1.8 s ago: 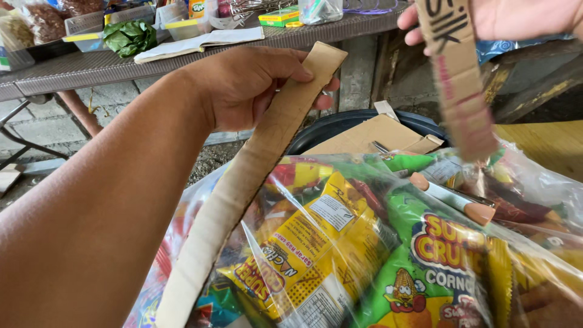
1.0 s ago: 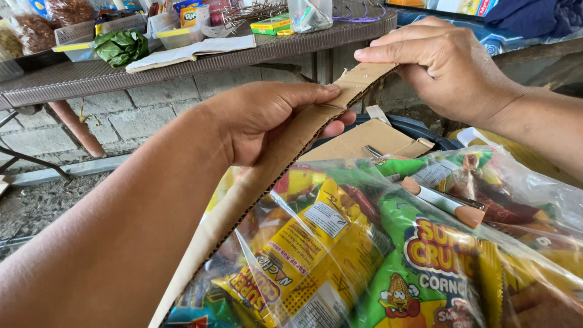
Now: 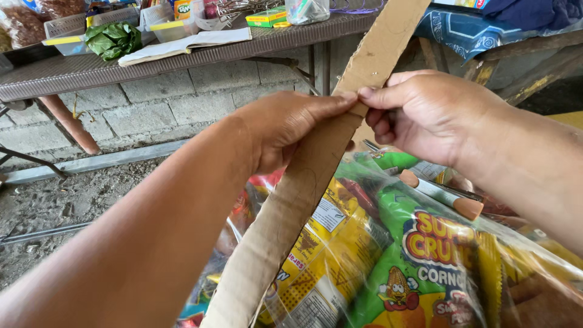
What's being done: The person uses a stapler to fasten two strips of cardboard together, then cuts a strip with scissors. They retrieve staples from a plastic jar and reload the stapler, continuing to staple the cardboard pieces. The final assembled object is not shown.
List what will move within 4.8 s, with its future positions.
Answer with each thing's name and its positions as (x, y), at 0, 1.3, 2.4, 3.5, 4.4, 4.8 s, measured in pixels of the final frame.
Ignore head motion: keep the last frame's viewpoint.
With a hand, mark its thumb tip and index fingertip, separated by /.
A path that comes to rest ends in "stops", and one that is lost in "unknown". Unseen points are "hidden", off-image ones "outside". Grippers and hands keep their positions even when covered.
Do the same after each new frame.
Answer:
long cardboard strip: (287, 211) (281, 210) (290, 202) (294, 203) (301, 215) (302, 215)
short printed cardboard strip: (384, 41) (373, 50) (390, 35) (382, 39) (384, 69) (401, 61)
metal stapler with peach ends: (441, 194) (438, 142) (413, 137) (435, 117) (425, 122) (429, 129)
left hand: (350, 99)/(355, 117) (334, 99)/(339, 116) (358, 78)/(361, 96) (350, 83)/(351, 99) (358, 108)/(358, 120) (370, 107)/(368, 116)
right hand: (363, 92)/(361, 96) (431, 119)/(413, 126) (418, 154)/(405, 137) (410, 131)/(414, 112) (398, 87)/(381, 108) (410, 90)/(399, 133)

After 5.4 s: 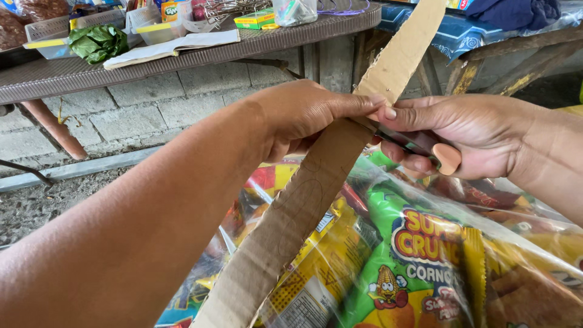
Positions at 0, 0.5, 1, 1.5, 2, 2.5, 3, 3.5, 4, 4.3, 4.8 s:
long cardboard strip: (296, 214) (289, 217) (289, 212) (288, 204) (293, 207) (299, 213) (336, 216) (344, 220) (350, 230) (359, 236) (314, 236)
short printed cardboard strip: (404, 50) (396, 73) (373, 80) (378, 56) (380, 58) (376, 67) (426, 46) (409, 50) (373, 57) (367, 58) (397, 85)
metal stapler with peach ends: (412, 138) (409, 145) (429, 142) (419, 126) (416, 125) (402, 127) (419, 138) (425, 138) (415, 148) (416, 152) (401, 165)
left hand: (381, 103)/(376, 127) (360, 108)/(365, 134) (345, 108)/(345, 123) (346, 88)/(348, 112) (352, 89)/(355, 107) (355, 103)/(355, 119) (397, 98)/(377, 117) (395, 103)/(378, 125) (390, 114)/(375, 129) (410, 112)/(396, 119) (363, 141)/(340, 157)
right hand: (395, 116)/(383, 127) (386, 116)/(381, 144) (405, 140)/(412, 155) (414, 108)/(392, 109) (393, 118)/(401, 114) (392, 76)/(377, 110) (442, 45)/(407, 80) (429, 44)/(392, 79) (417, 67)/(393, 108) (412, 59)/(386, 90) (380, 151)/(386, 151)

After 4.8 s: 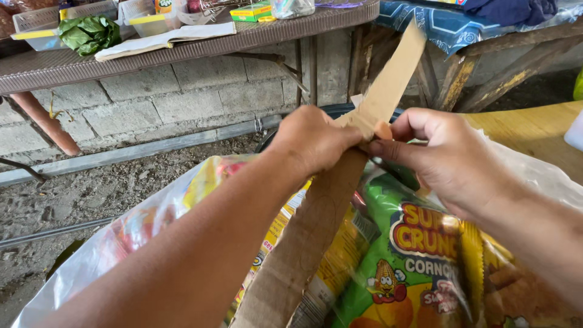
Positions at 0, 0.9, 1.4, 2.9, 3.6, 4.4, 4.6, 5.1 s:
long cardboard strip: (308, 232) (288, 234) (303, 239) (417, 139) stops
metal stapler with peach ends: (396, 159) (499, 83) (469, 115) (447, 129) (450, 157) (486, 116) (473, 95) (403, 77)
left hand: (358, 135)/(335, 151) (336, 140)/(336, 151) (353, 150)/(338, 155) (309, 103)/(306, 113) (354, 114)/(353, 115) (331, 149)/(347, 124) (344, 133)/(348, 98) (383, 12)/(390, 36)
right hand: (376, 145)/(382, 145) (558, 53)/(520, 60) (518, 56)/(475, 71) (391, 96)/(388, 110) (402, 93)/(397, 122) (434, 50)/(426, 94) (450, 9)/(435, 41) (415, 5)/(392, 24)

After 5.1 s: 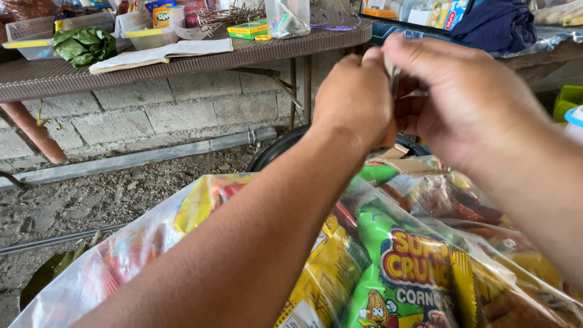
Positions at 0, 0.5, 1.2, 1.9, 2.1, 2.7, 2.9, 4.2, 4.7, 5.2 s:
metal stapler with peach ends: (392, 105) (356, 134) (342, 131) (351, 159) (353, 160) (359, 180) (348, 187) (308, 168) (283, 134) (273, 154)
clear plastic jar: (288, 16) (288, 16) (288, 16) (288, 16) (288, 16) (288, 16) (288, 16) (288, 16) outside outside
left hand: (373, 44)/(380, 65) (322, 92)/(344, 97) (275, 109)/(299, 117) (342, 86)/(365, 115) (348, 86)/(372, 115) (350, 102)/(374, 131) (346, 115)/(366, 147) (306, 110)/(299, 122) (276, 75)/(273, 88) (265, 87)/(264, 114)
right hand: (402, 42)/(381, 57) (366, 72)/(371, 80) (359, 140)/(371, 122) (357, 70)/(359, 65) (366, 65)/(368, 60) (351, 91)/(351, 91) (350, 115)/(349, 117) (313, 8)/outside (293, 2)/outside (311, 65)/(324, 45)

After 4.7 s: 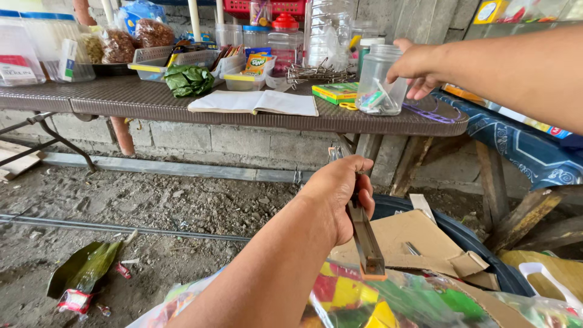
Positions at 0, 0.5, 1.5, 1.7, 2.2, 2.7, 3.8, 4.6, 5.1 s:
metal stapler with peach ends: (359, 223) (340, 238) (364, 266) (369, 268) (351, 270) (345, 276) (338, 293) (329, 302) (331, 310)
clear plastic jar: (383, 80) (390, 127) (442, 228) (451, 233) (489, 259) (480, 281) (488, 310) (458, 295) (462, 309)
small red and blue staple box: hidden (392, 123) (405, 196) (416, 208) (405, 206) (387, 225) (427, 260) hidden hidden
left hand: (367, 161)/(361, 173) (350, 167)/(342, 193) (346, 177)/(396, 237) (356, 177)/(387, 231) (372, 182)/(366, 218) (370, 181)/(377, 223) (386, 197)/(403, 263) (383, 213)/(379, 263) (391, 221)/(369, 268)
right hand: (390, 81)/(399, 42) (402, 154)/(424, 140) (432, 248)/(455, 235) (433, 253)/(454, 237) (510, 186)/(495, 217) (517, 190)/(484, 188) (458, 284)/(409, 227) (410, 280)/(376, 252) (390, 292)/(369, 282)

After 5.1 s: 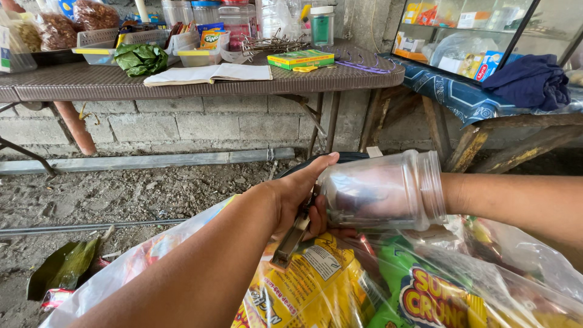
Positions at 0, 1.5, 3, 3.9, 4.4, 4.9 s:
metal stapler with peach ends: (294, 233) (294, 243) (295, 244) stops
clear plastic jar: (381, 191) (382, 199) (381, 201) (385, 206) stops
small red and blue staple box: hidden (376, 224) (378, 228) (386, 227) (389, 230) (388, 232)
left hand: (337, 153)/(322, 193) (339, 158)/(327, 197) (337, 160)/(334, 202) (339, 165)/(332, 203) stops
right hand: (342, 211)/(325, 208) (350, 224)/(329, 211) (348, 233)/(324, 222) (358, 225)/(336, 224) (350, 224)/(342, 221) (351, 228)/(336, 222)

